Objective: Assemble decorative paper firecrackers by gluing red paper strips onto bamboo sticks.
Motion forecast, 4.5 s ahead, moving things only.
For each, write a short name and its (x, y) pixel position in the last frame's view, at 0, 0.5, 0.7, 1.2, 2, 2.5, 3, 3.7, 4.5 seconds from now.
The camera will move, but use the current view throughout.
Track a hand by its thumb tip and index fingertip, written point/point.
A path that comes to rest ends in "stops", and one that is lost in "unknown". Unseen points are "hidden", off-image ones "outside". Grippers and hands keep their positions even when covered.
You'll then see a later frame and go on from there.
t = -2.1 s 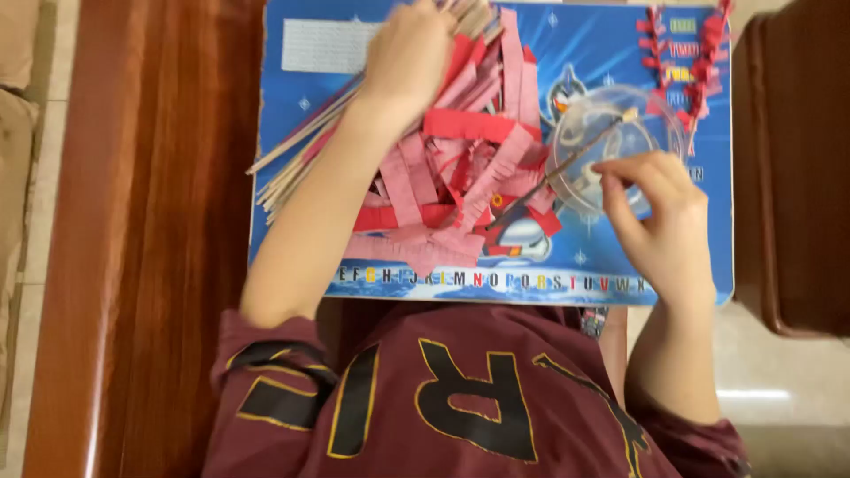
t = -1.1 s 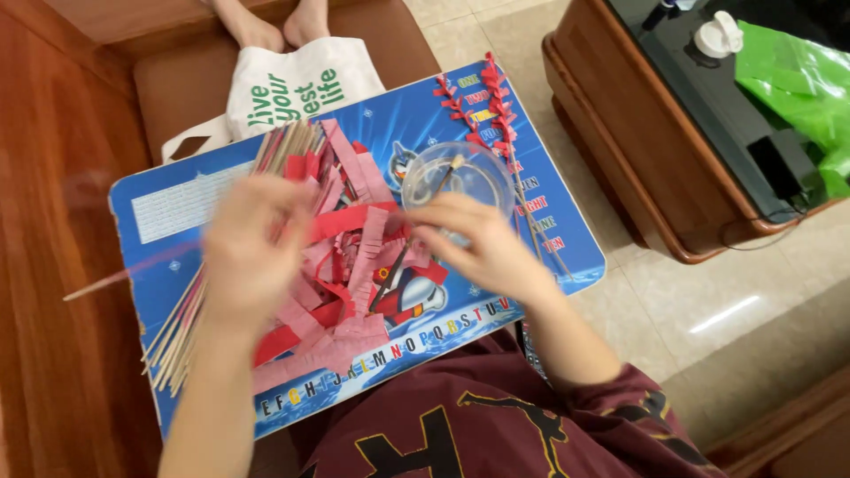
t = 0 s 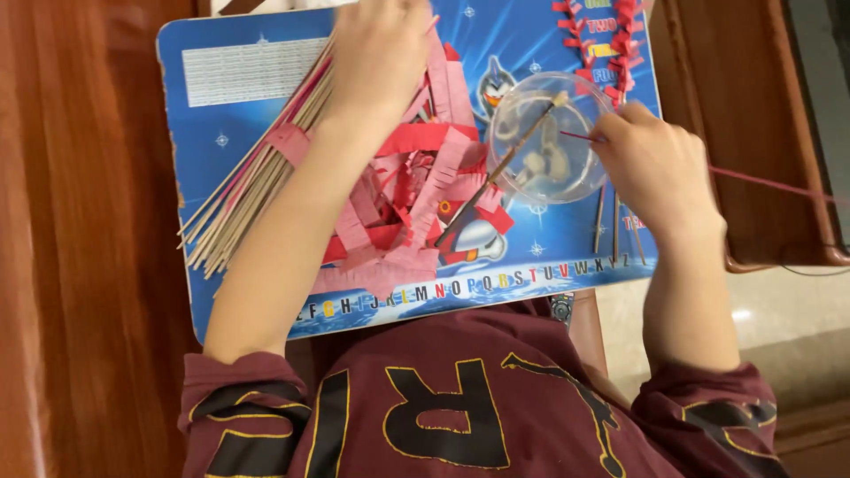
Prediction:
pink-dyed bamboo stick: (737, 175) (751, 150) (741, 164) (739, 256) (657, 253) (596, 236) (573, 216) (579, 220) (573, 224)
fringed pink-red paper strip: hidden (462, 107) (466, 99) (474, 92) (529, 79) (547, 110) (577, 105) (592, 111) (590, 117)
left hand: (432, 20)/outside (461, 74)/(461, 67) (473, 76)/(468, 65) (473, 69)/(477, 61) (517, 54)/(512, 6) (532, 119)/(537, 86) (546, 103)/(561, 87) (548, 115)/(563, 94) (548, 120)/(559, 102)
right hand: (593, 143)/(600, 138) (597, 133)/(591, 138) (584, 152)/(583, 147) (593, 214)/(592, 206) (610, 186)/(607, 168) (567, 173)/(577, 145) (572, 159)/(578, 137) (582, 167)/(588, 148) (577, 173)/(576, 156)

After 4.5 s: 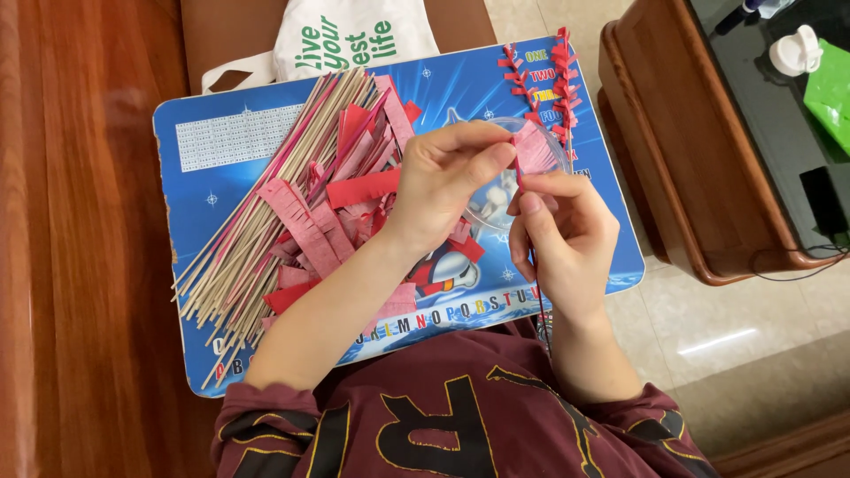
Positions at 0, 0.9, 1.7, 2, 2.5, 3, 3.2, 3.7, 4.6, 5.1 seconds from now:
pink-dyed bamboo stick: (531, 246) (512, 210) (513, 206) (513, 201) (508, 200) (489, 179) (485, 179) (489, 172) (434, 199) (433, 220)
fringed pink-red paper strip: (535, 149) (512, 137) (529, 146) (525, 145) (524, 152) (486, 123) (493, 130) (496, 119) (420, 155) (419, 166)
left hand: (499, 153)/(507, 137) (467, 111)/(482, 97) (473, 117)/(498, 107) (476, 120)/(506, 111) (483, 119)/(514, 115) (437, 82)/(461, 72) (443, 91)/(464, 81) (456, 97)/(487, 98) (396, 143)/(412, 135) (388, 165)/(399, 151)
right hand: (530, 198)/(527, 184) (500, 196)/(511, 190) (512, 193)/(512, 188) (515, 191)/(510, 187) (516, 189)/(500, 182) (489, 204)/(500, 199) (489, 206)/(497, 200) (500, 206)/(498, 206) (462, 247)/(467, 232) (453, 251)/(455, 246)

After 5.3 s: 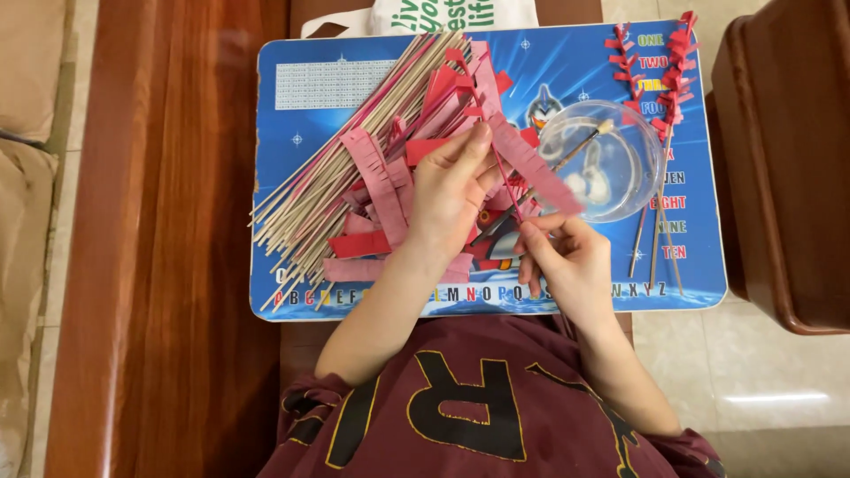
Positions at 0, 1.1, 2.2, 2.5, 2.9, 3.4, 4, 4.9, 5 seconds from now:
pink-dyed bamboo stick: (511, 199) (513, 184) (528, 189) (510, 178) (506, 190) (497, 139) (502, 131) stops
fringed pink-red paper strip: (505, 139) (505, 135) (512, 127) (497, 118) (497, 128) (483, 97) stops
left hand: (476, 136)/(493, 125) (486, 139)/(505, 129) (509, 162)/(531, 162) (496, 156)/(520, 151) (481, 161)/(495, 150) (467, 132)/(487, 123) (493, 140)/(509, 133) (492, 137)/(501, 130) (490, 140)/(501, 135)
right hand: (526, 231)/(524, 229) (525, 225)/(527, 212) (551, 223)/(527, 229) (545, 227)/(524, 220) (521, 240)/(530, 235) (542, 224)/(540, 219) (552, 217)/(537, 218) (546, 225)/(558, 208) (550, 224)/(558, 213)

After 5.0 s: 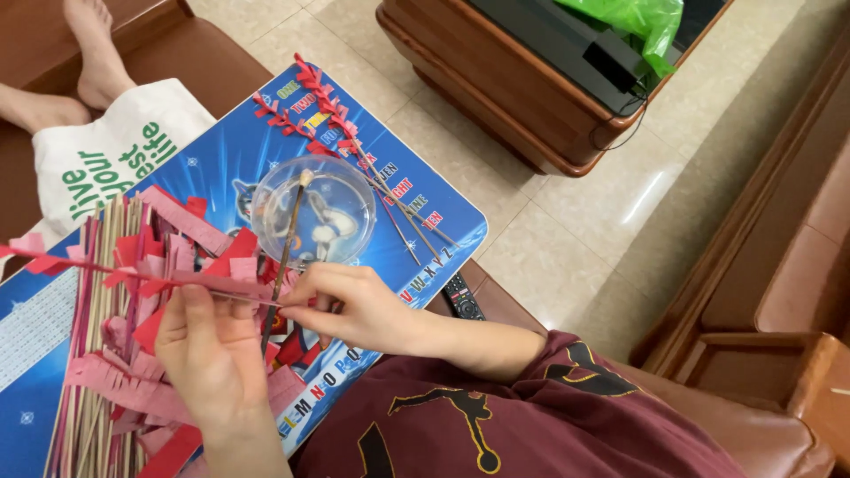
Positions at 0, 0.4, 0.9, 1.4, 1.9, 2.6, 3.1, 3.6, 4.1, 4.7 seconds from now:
pink-dyed bamboo stick: (186, 285) (199, 281) (200, 303) (235, 304) (253, 264) (258, 255) (250, 260) (253, 256) (279, 248) (271, 251)
fringed pink-red paper strip: (139, 275) (137, 263) (132, 279) (167, 268) (192, 232) (195, 222) (182, 228) (184, 219) (218, 208) (210, 208)
left hand: (194, 292)/(200, 281) (207, 291)/(217, 282) (206, 315)/(205, 305) (211, 300)/(215, 290) (221, 250)/(231, 242) (226, 245)/(241, 234) (212, 248)/(226, 239) (218, 250)/(231, 229) (260, 268)/(281, 252) (263, 267)/(280, 245)
right hand: (290, 320)/(288, 307) (296, 312)/(292, 311) (340, 254)/(346, 241) (343, 246)/(348, 243) (342, 240)/(325, 229) (332, 278)/(327, 265) (318, 301)/(319, 268) (319, 286)/(320, 282) (338, 280)/(333, 283) (323, 292)/(323, 287)

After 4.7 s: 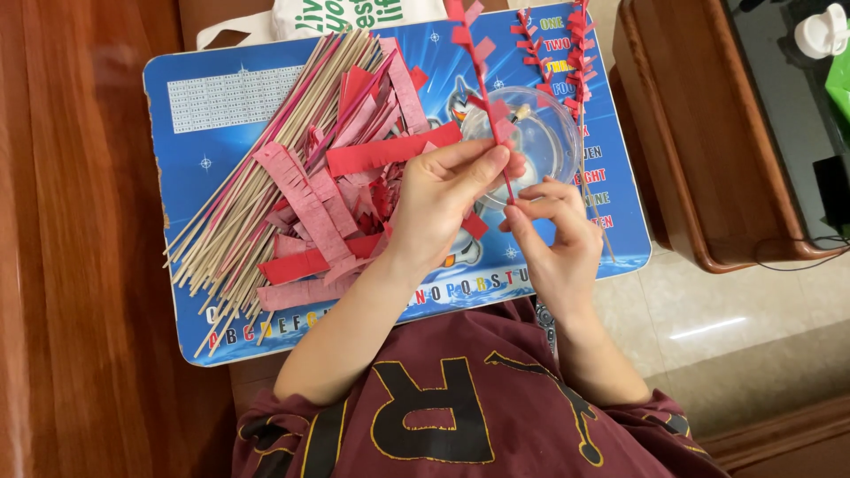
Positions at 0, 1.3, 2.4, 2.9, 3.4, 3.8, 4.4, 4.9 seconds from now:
pink-dyed bamboo stick: (498, 146) (466, 127) (425, 125) (466, 149) (431, 121) (441, 136) (607, 108) (584, 133)
fringed pink-red paper strip: (479, 73) (421, 39) (361, 52) (437, 88) (390, 69) (406, 97) (597, 46) (582, 61)
left hand: (493, 155)/(511, 145) (466, 162)/(485, 166) (450, 162)/(460, 155) (464, 167)/(481, 156) (443, 161)/(454, 156) (443, 176)/(452, 163) (392, 145)/(416, 128) (397, 144)/(424, 132)
right hand: (507, 210)/(514, 206) (516, 215)/(489, 223) (491, 213)/(501, 202) (506, 217)/(485, 233) (494, 216)/(495, 212) (512, 214)/(489, 232) (603, 157)/(609, 164) (590, 165)/(597, 171)

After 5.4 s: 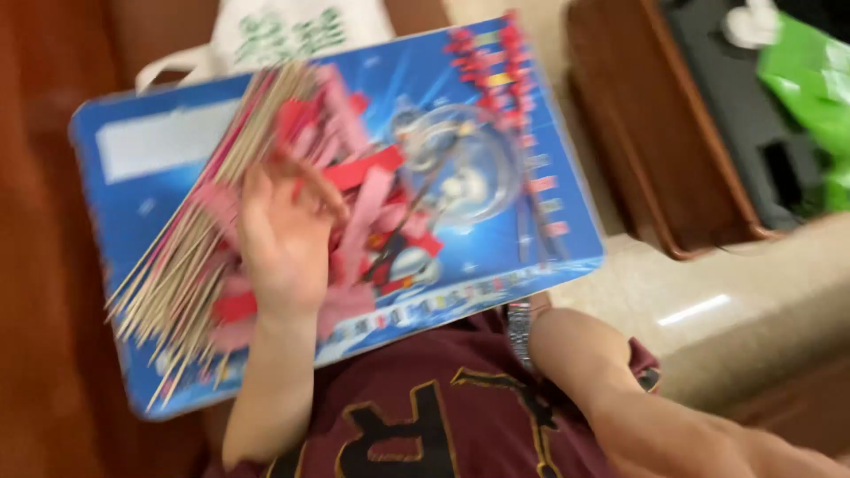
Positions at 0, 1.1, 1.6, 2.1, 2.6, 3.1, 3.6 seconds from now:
pink-dyed bamboo stick: (316, 144) (316, 144) (316, 144) (316, 144) (316, 144) (297, 128) (331, 151)
left hand: (252, 176)/(293, 164) (287, 124)/(279, 113) (311, 125)/(303, 115) (314, 105)/(307, 100) (332, 102)/(322, 108) (327, 102)/(314, 93) (272, 74)/(265, 74)
right hand: (565, 173)/(572, 165) (511, 153)/(509, 140) (501, 135)/(498, 118) (501, 138)/(500, 105) (390, 91)/(389, 89) (355, 96)/(353, 93) (395, 94)/(406, 97)

